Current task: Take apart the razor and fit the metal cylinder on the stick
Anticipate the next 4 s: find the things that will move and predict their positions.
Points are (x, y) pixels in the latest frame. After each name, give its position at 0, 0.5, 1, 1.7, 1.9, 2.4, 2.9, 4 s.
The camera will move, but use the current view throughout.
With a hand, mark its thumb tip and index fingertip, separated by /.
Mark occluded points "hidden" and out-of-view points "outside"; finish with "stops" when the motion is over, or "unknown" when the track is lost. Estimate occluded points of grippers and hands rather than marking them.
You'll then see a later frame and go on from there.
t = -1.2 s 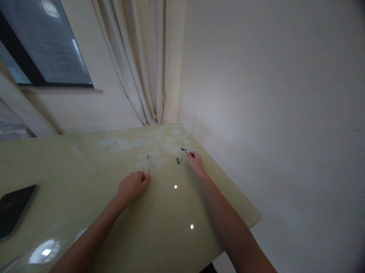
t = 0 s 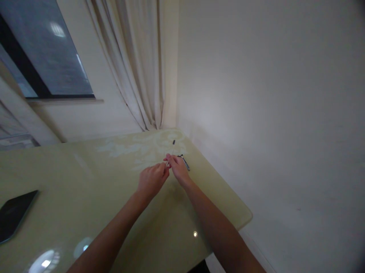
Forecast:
small razor blade cartridge with green strip: (173, 164) (173, 164) (172, 164) (143, 183) (142, 184) (139, 184) (142, 183) (142, 188)
white toothbrush with dark bristles: (170, 155) (188, 150) (183, 149) (151, 172) stops
left hand: (166, 168)/(163, 172) (170, 168)/(168, 160) (172, 167)/(171, 162) (144, 189)/(142, 180) (145, 189)/(143, 178) (145, 189)/(141, 180) (141, 188)/(141, 185) (146, 194)/(148, 183)
right hand: (167, 153)/(164, 162) (187, 148)/(182, 158) (182, 148)/(177, 157) (147, 178)/(149, 186) (144, 181)/(148, 187) (144, 183)/(149, 189) (148, 180)/(151, 186) (146, 184)/(149, 186)

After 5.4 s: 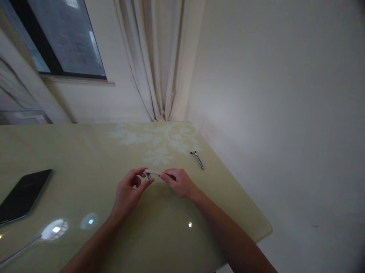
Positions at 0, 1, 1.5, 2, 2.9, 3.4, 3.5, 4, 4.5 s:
right hand: (161, 173)/(164, 182) (162, 174)/(162, 181) (162, 175)/(162, 181) (162, 175)/(160, 178) (163, 173)/(161, 175) (161, 171)/(160, 175) (160, 171)/(159, 176) (161, 171)/(161, 176) (162, 170)/(163, 175)

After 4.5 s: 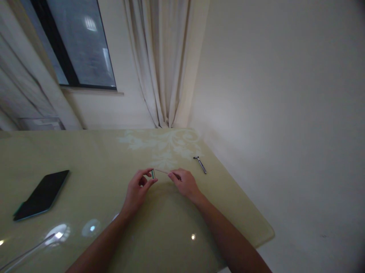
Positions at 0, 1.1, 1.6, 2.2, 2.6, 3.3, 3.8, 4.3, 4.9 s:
small razor blade cartridge with green strip: (153, 174) (153, 169) (161, 163) (162, 166) (161, 165) (161, 165) stops
white toothbrush with dark bristles: (168, 174) (166, 174) (174, 167) (175, 169) (173, 173) (174, 170) (173, 171) (176, 168) (175, 169)
left hand: (156, 178)/(153, 170) (156, 172)/(153, 164) (163, 167)/(161, 160) (163, 170)/(162, 162) stops
right hand: (167, 174)/(167, 180) (167, 173)/(166, 177) (174, 168)/(173, 174) (175, 171)/(172, 174) (175, 173)/(171, 174) (176, 172)/(172, 173) (176, 171)/(172, 172) stops

